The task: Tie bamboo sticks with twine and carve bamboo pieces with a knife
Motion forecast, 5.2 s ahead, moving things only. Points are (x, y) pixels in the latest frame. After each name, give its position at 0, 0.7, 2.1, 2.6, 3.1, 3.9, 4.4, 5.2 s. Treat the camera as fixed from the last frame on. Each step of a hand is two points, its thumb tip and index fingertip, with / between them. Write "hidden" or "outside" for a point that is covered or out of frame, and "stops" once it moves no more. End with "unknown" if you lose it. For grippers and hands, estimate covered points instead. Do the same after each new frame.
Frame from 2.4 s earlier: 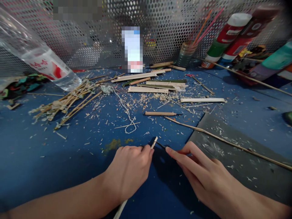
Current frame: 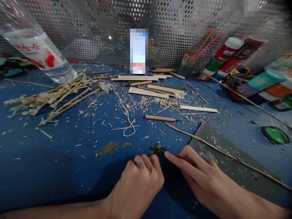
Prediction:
flat bamboo strip with a green side: (155, 152) (156, 151) (155, 148) (168, 164) (124, 160) (122, 174) (105, 163) (138, 143)
red utility knife: (164, 153) (171, 156) hidden hidden (197, 142) stops
bamboo-handled carving tool: (162, 119) (162, 119) (162, 119) (162, 119) (162, 119) (162, 119) (156, 113) (157, 119)
left hand: (145, 167)/(148, 169) (144, 166)/(148, 163) (154, 163)/(149, 154) (170, 176)/(157, 169) (171, 180)/(159, 175) (157, 182)/(150, 177) (139, 160)/(140, 156) (134, 149)/(139, 151)
right hand: (194, 172)/(164, 153) (195, 165)/(171, 155) unknown

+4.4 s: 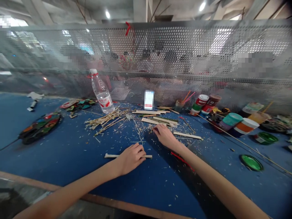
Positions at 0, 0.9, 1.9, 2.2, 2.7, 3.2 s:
flat bamboo strip with a green side: (128, 156) (145, 149) (145, 147) stops
bamboo-handled carving tool: (157, 134) (156, 136) (159, 139) (159, 140) (159, 140) (155, 134)
left hand: (145, 158)/(145, 158) (143, 151)/(145, 154) (142, 150)/(144, 152) stops
right hand: (153, 129)/(155, 131) (151, 131)/(157, 138) (152, 131)/(159, 139) (151, 131)/(158, 138) (152, 131)/(159, 138) (145, 125)/(152, 134)

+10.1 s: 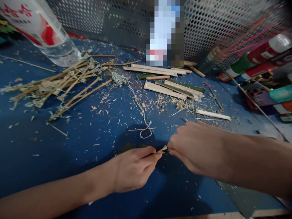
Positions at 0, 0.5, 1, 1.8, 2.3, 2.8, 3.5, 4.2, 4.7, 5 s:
flat bamboo strip with a green side: (160, 151) (160, 153) (162, 151) (162, 151) (161, 152) (162, 153) (163, 156) (154, 169) (130, 189) (132, 189)
bamboo-handled carving tool: (176, 149) (188, 152) (186, 158) (185, 159) (180, 158) (179, 159) (179, 160) (184, 170) (203, 191) (218, 214)
left hand: (155, 162)/(161, 157) (159, 167)/(164, 160) (152, 164)/(165, 157) (152, 165)/(163, 158) (151, 167)/(161, 160) (155, 167)/(164, 164) (159, 169)/(164, 167) (155, 172)/(164, 165) (152, 182)/(161, 175) (152, 187)/(162, 179)
right hand: (175, 149)/(180, 155) (182, 152)/(184, 163) (184, 158)/(172, 158) (184, 159)/(173, 157) (187, 165)/(178, 164) unknown

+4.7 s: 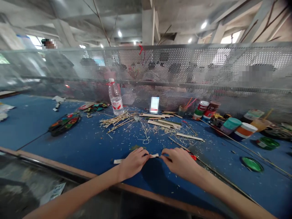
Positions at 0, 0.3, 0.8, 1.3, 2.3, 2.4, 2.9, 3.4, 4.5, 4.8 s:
flat bamboo strip with a green side: (136, 159) (136, 160) (137, 160) (139, 157) (139, 154) (139, 154) (139, 154) (140, 175) (156, 157) (157, 156)
bamboo-handled carving tool: (167, 156) (165, 153) (166, 151) (166, 145) (166, 143) (168, 146) (173, 155) (165, 144) (164, 138) (164, 138)
left hand: (146, 158)/(151, 158) (146, 161)/(152, 161) (149, 161)/(150, 163) (151, 159)/(154, 160) (154, 159)/(157, 159) (153, 158)/(156, 159) (154, 158)/(154, 159) (154, 162)/(157, 161) stops
right hand: (163, 155)/(163, 159) (161, 149)/(160, 152) (154, 152)/(159, 159) (156, 148)/(160, 153) (158, 149)/(162, 151) (158, 150)/(162, 153) (161, 149)/(164, 157) (161, 134)/(164, 145) (158, 134)/(167, 145) (158, 131)/(167, 144)

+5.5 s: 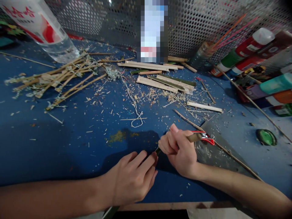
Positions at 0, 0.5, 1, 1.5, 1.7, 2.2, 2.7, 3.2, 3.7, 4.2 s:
bamboo-handled carving tool: (184, 141) (177, 139) (167, 134) (156, 126) (163, 130) (179, 139) (186, 139) (187, 143) stops
left hand: (156, 170)/(157, 161) (156, 170)/(155, 164) (155, 170)/(154, 166) (155, 172)/(153, 164) (154, 172)/(152, 165) (153, 171)/(149, 168) (154, 169)/(155, 160) stops
right hand: (171, 124)/(180, 150) (160, 121)/(174, 146) (152, 118)/(167, 141) (140, 116)/(158, 134) (143, 116)/(161, 135) (166, 122)/(176, 148) (180, 122)/(184, 150) (180, 129)/(184, 154) stops

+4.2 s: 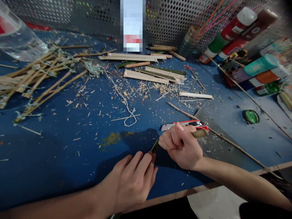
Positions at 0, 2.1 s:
bamboo-handled carving tool: (186, 136) (171, 133)
right hand: (175, 122)/(183, 147) (155, 126)/(171, 147)

